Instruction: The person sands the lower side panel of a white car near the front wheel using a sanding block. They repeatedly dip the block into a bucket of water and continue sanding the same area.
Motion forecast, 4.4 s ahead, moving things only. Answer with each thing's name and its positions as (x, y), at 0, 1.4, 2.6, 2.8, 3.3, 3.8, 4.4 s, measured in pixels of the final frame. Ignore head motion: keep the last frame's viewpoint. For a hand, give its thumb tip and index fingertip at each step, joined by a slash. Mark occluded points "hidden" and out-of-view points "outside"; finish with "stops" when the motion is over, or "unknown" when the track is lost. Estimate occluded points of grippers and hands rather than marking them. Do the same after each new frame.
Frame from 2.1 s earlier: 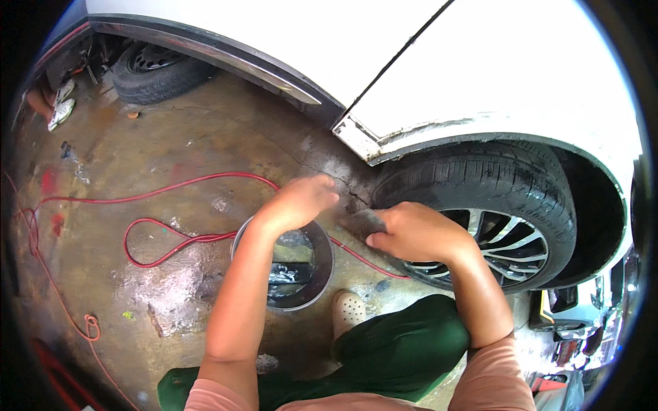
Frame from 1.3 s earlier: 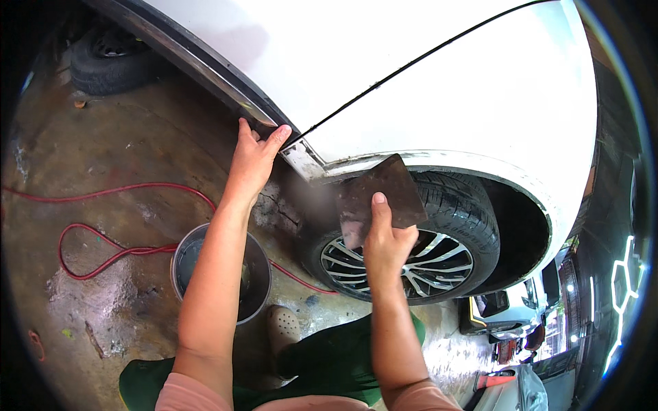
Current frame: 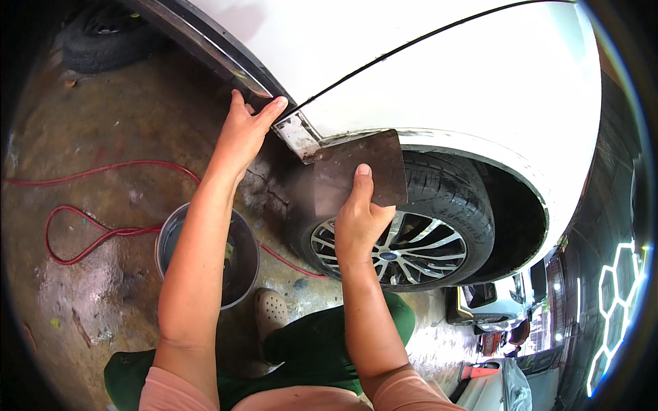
flat rectangular dark metal scraper: (360, 172) (366, 171) (353, 172) (366, 170) (363, 171) (355, 171) (338, 174)
right hand: (360, 170)/(355, 163) (373, 164)/(364, 158) (367, 165)/(364, 157) (369, 167)/(363, 159) (358, 168)/(355, 164) (353, 168)/(351, 167) (340, 169)/(337, 167)

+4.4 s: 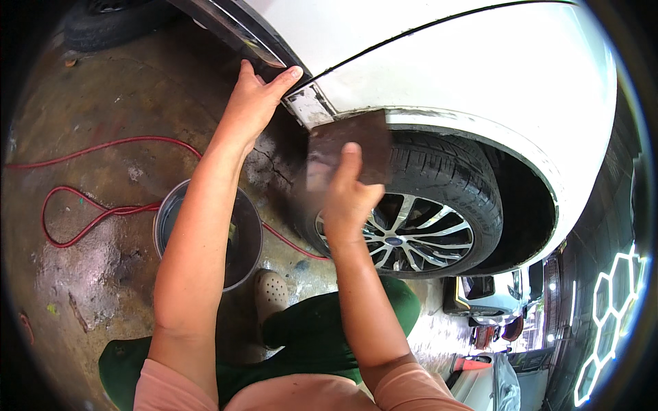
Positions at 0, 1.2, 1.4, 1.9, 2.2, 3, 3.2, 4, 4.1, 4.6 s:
flat rectangular dark metal scraper: (349, 152) (349, 149) (331, 153) (337, 152) (336, 153) (324, 154) (275, 184) (269, 166) (271, 176) (277, 181)
left hand: (304, 67)/(250, 61) (303, 69)/(250, 65) (304, 69)/(251, 66) (306, 68)/(252, 62) (305, 67)/(253, 60) (305, 69)/(259, 59) (257, 75)/(228, 70) (245, 160)/(235, 103) (243, 157)/(233, 103) (235, 135)/(234, 112)
right hand: (350, 146)/(347, 144) (360, 140)/(354, 136) (342, 143)/(341, 141) (344, 145)/(342, 144) (346, 147)/(346, 146) (323, 150)/(322, 148) (274, 191)/(285, 171) (270, 165)/(255, 152) (268, 176)/(253, 165) (276, 177)/(260, 165)

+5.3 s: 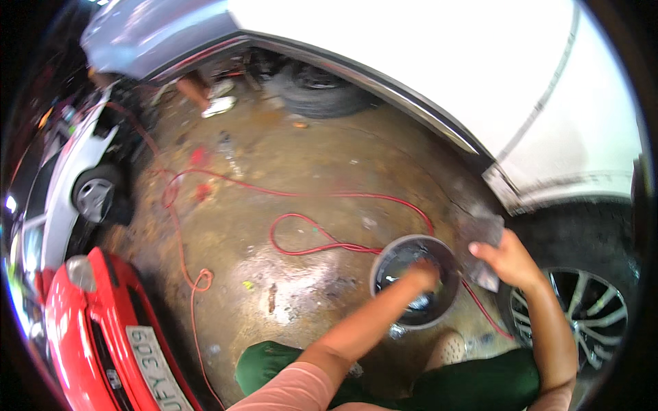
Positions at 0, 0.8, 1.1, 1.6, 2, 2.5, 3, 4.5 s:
flat rectangular dark metal scraper: (479, 250) (492, 231) (494, 225) (467, 190) (461, 200) (481, 228) (488, 227) hidden
left hand: (432, 284)/(432, 272) (470, 210)/(471, 208) (484, 216)/(469, 224) (450, 184)/(434, 193) (442, 195)/(424, 201) (465, 222)/(454, 221) (466, 219)/(469, 217) (506, 174)/(497, 163)
right hand: (473, 249)/(469, 235) (488, 230)/(484, 215) (496, 226)/(496, 205) (505, 226)/(500, 209) (483, 252)/(488, 217) (478, 236)/(481, 219) (477, 233)/(478, 226) (603, 184)/(595, 178)

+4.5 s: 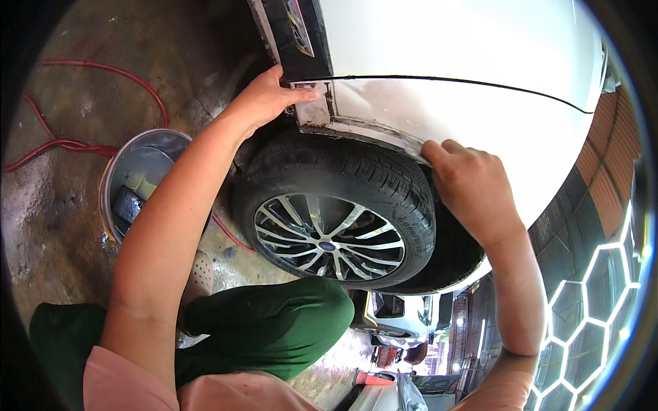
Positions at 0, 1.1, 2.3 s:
right hand: (443, 162)/(438, 154) (441, 161)/(430, 152) (428, 157)/(420, 148)

